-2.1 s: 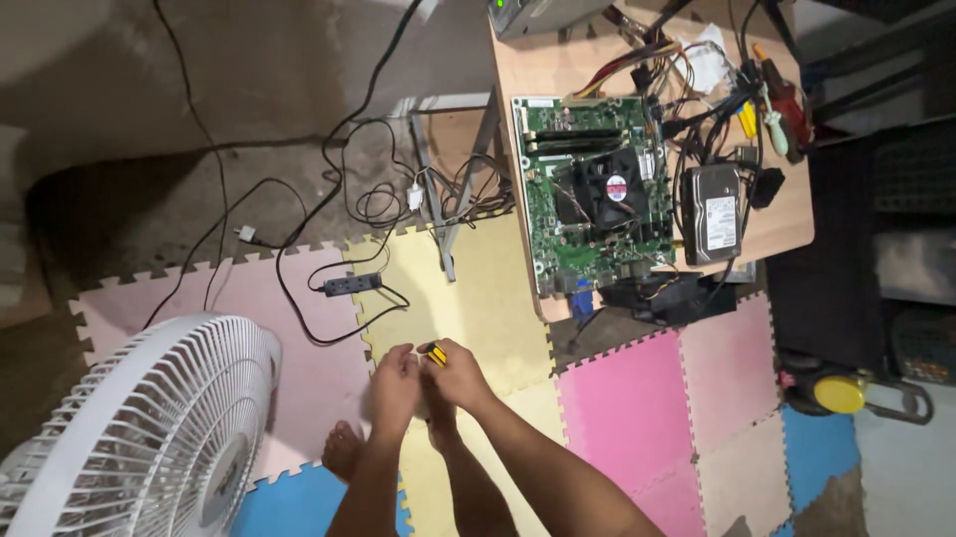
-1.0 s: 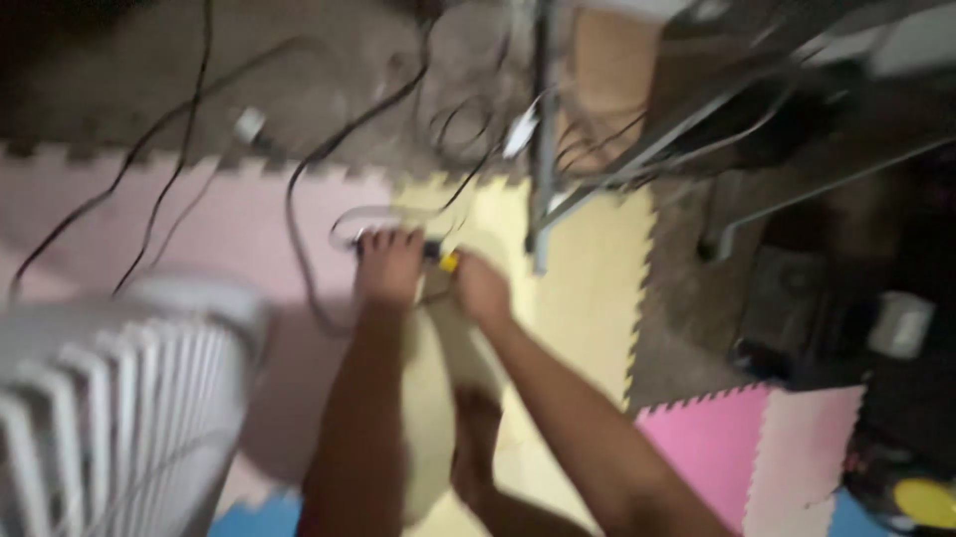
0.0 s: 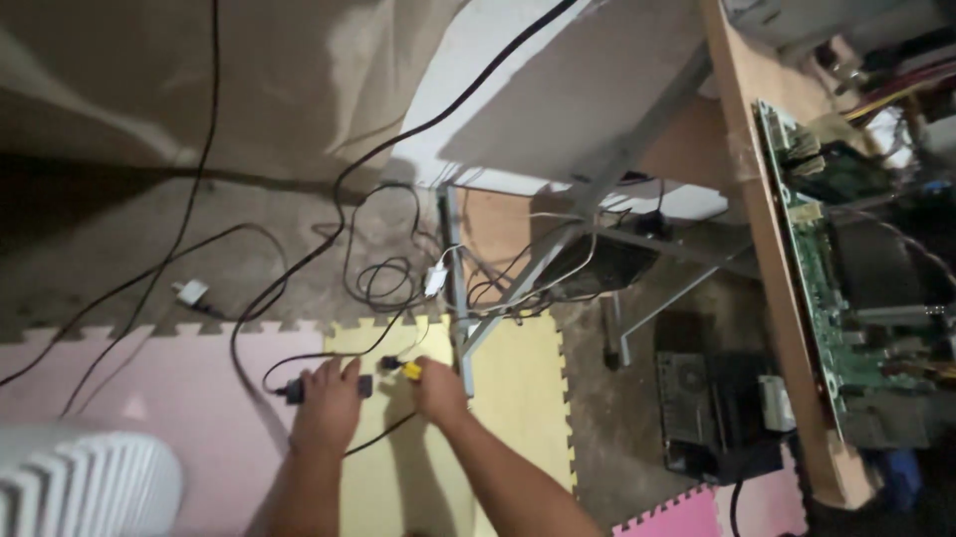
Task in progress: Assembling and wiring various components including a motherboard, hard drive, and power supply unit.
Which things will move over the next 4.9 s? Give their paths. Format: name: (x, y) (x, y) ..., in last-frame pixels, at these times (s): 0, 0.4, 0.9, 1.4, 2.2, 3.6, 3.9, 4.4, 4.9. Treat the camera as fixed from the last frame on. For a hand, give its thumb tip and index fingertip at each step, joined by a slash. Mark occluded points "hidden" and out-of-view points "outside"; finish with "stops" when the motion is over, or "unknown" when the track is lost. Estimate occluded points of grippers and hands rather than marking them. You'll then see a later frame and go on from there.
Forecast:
yellow and black screwdriver: (411, 370) (406, 416) outside (878, 428) (880, 307) (871, 304) stops
thin black adapter cord with small plug: (390, 362) (372, 341) stops
small black connector on thin wires: hidden hidden hidden outside outside (950, 230) (941, 228) (909, 226) (900, 232)
left hand: (357, 401)/(356, 364) (373, 443)/(369, 423) outside outside (938, 329)/(951, 289) outside outside outside outside
right hand: (415, 383)/(415, 370) (390, 435)/(409, 407) outside outside outside (892, 240)/(911, 230) (891, 230)/(910, 219) (870, 234)/(884, 225) (861, 245)/(875, 238)

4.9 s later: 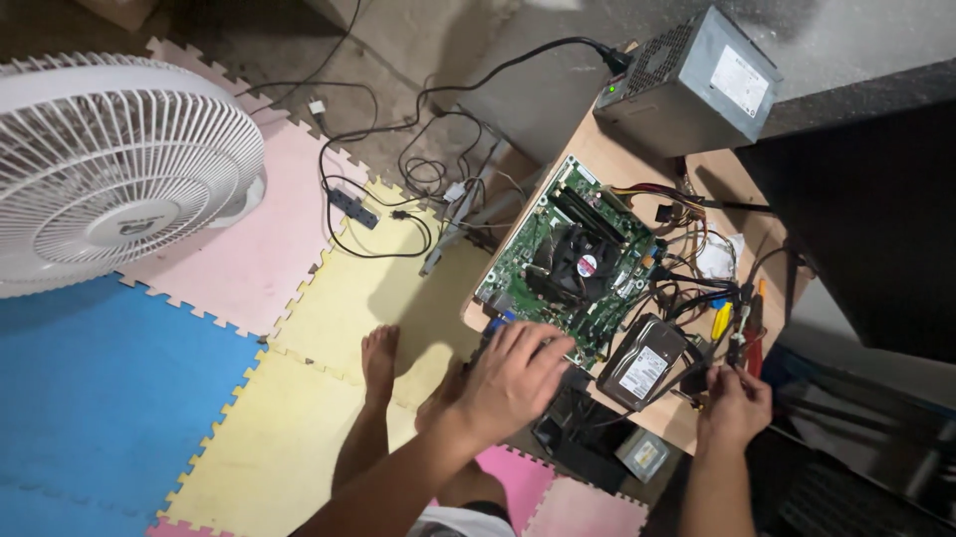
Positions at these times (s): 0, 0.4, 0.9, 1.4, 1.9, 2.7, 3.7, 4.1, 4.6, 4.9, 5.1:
small black connector on thin wires: (733, 357) (732, 363) (730, 367) (743, 381) (783, 397) (870, 298) (807, 406) (805, 408) (815, 413) (810, 403) (809, 403)
left hand: (565, 368)/(567, 341) (557, 346)/(563, 319) (577, 358)/(586, 332) (644, 403)/(664, 382) (707, 472)/(742, 449) (719, 462)/(748, 443) (775, 386)/(754, 365) (763, 373)/(740, 367) (761, 376)/(732, 371) (760, 386)/(745, 379) (758, 388)/(744, 382)
right hand: (726, 367)/(739, 369) (722, 372)/(738, 375) (718, 375)/(733, 378) (714, 387)/(727, 389) (729, 392)/(744, 389) (821, 292)/(843, 288) (734, 392)/(749, 388) (733, 396)/(752, 390) (749, 399)/(761, 396) (742, 393)/(752, 392) (741, 392)/(751, 392)

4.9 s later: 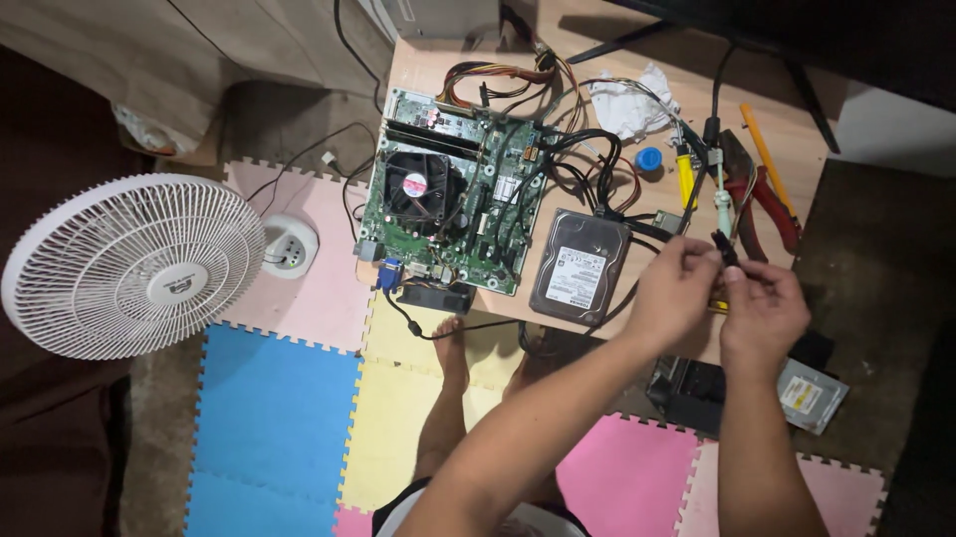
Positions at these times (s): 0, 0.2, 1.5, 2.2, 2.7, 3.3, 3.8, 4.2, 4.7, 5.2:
small black connector on thin wires: (724, 249) (726, 250) (707, 247) (679, 247) hidden hidden hidden hidden hidden hidden
thick black power cord: outside outside outside outside outside outside (396, 14) stops
left hand: (715, 253)/(710, 252) (714, 257)/(711, 255) (705, 291)/(703, 259) (632, 296)/(639, 269) (282, 163)/(303, 147) (365, 13)/outside (383, 44)/(390, 10) (380, 34)/(389, 18) stops
right hand: (732, 270)/(747, 265) (733, 270)/(748, 265) (713, 266)/(729, 259) (673, 256)/(695, 247) (445, 134)/(445, 125) outside outside outside outside outside

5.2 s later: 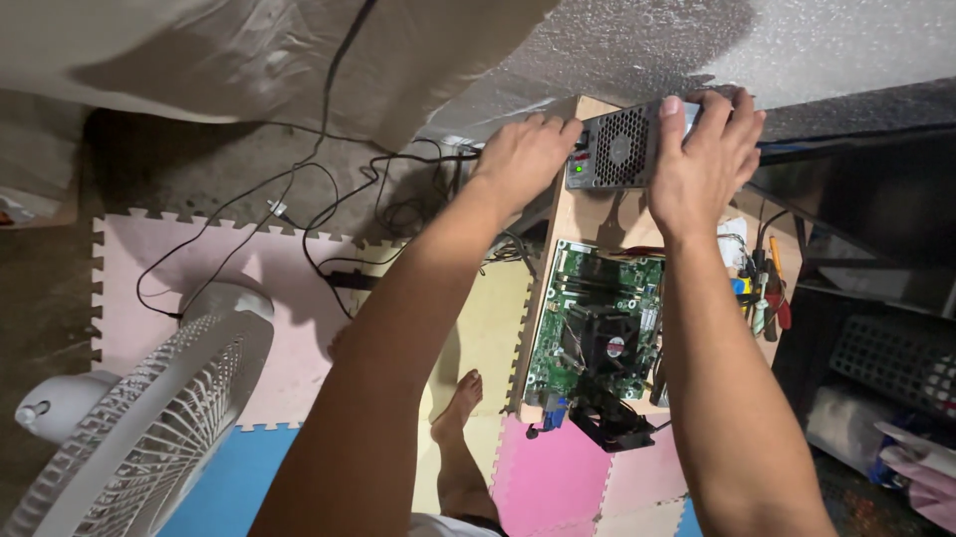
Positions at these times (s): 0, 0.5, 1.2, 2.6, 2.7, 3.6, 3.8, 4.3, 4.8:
left hand: (551, 148)/(562, 131) (544, 147)/(565, 126) (536, 147)/(562, 130) (544, 156)/(546, 139) (550, 151)/(548, 135) (551, 144)/(558, 134) (550, 144)/(561, 134) (550, 148)/(557, 139) (570, 150)/(582, 96)

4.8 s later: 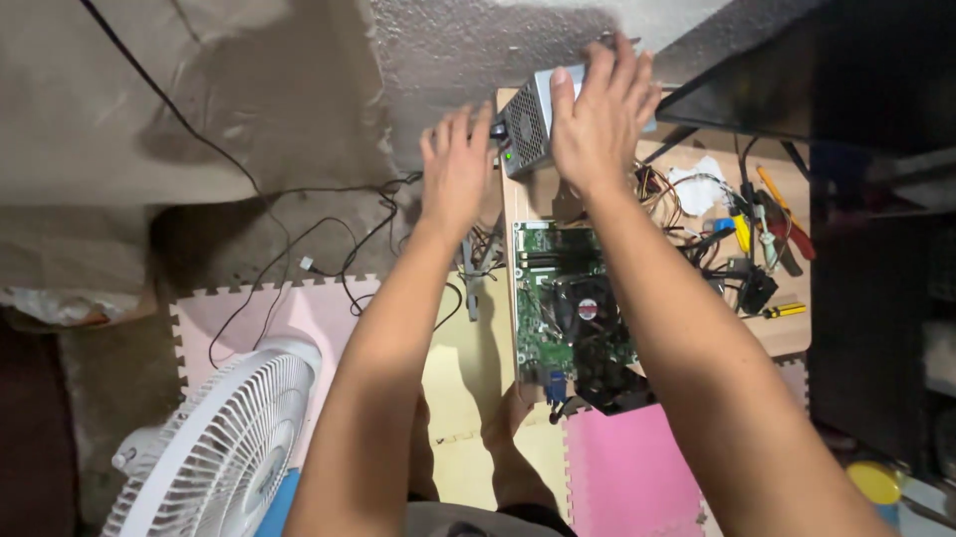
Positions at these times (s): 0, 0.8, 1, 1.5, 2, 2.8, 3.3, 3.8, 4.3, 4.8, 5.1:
small black connector on thin wires: hidden (793, 256) (789, 250) (798, 235) (817, 226) (877, 191) (884, 147) (904, 154) (780, 243) (771, 254) (767, 249)
left hand: (494, 152)/(485, 103) (773, 337)/(788, 305) (811, 364)/(826, 336) (803, 378)/(817, 346) (808, 374)/(814, 345) (797, 372)/(800, 346) (794, 371)/(796, 346) (797, 376)/(795, 351) (697, 241)/(697, 220) (666, 193)/(665, 189) (679, 217)/(682, 204)
right hand: (559, 75)/(588, 52) (791, 270)/(801, 245) (782, 260)/(795, 239) (787, 252)/(800, 231) (814, 240)/(819, 225) (873, 189)/(884, 180) (876, 162)/(881, 153) (896, 171)/(907, 161) (775, 261)/(778, 249) (768, 267)/(772, 255) (764, 265)/(767, 253)

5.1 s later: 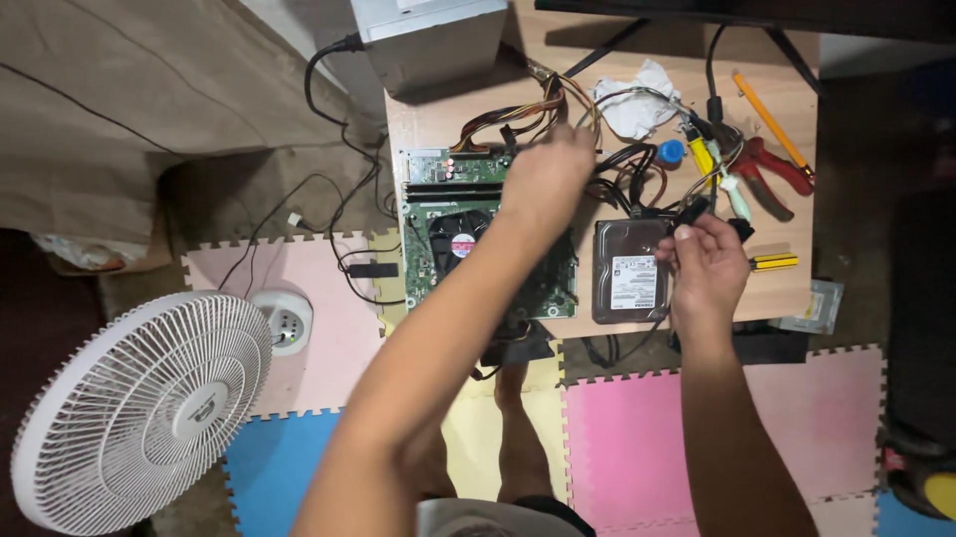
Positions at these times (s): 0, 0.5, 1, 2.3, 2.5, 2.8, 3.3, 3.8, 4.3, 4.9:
small black connector on thin wires: (692, 212) (681, 217) (678, 229) stops
bundle of multicolored power wires: (500, 116) (506, 130) (489, 89) (482, 109) (483, 106) (504, 123) (526, 136) (507, 136) (517, 152) (518, 142)
left hand: (564, 164)/(570, 149) (465, 152)/(474, 134) (461, 113)/(458, 101) (435, 127)/(448, 140) (434, 115)/(448, 127) (462, 113)/(469, 97) (488, 135)/(486, 127) (471, 147)/(452, 135) (468, 171)/(473, 169) (466, 165)/(479, 147)
right hand: (683, 230)/(694, 217) (670, 234)/(684, 225) (666, 242)/(681, 235) stops

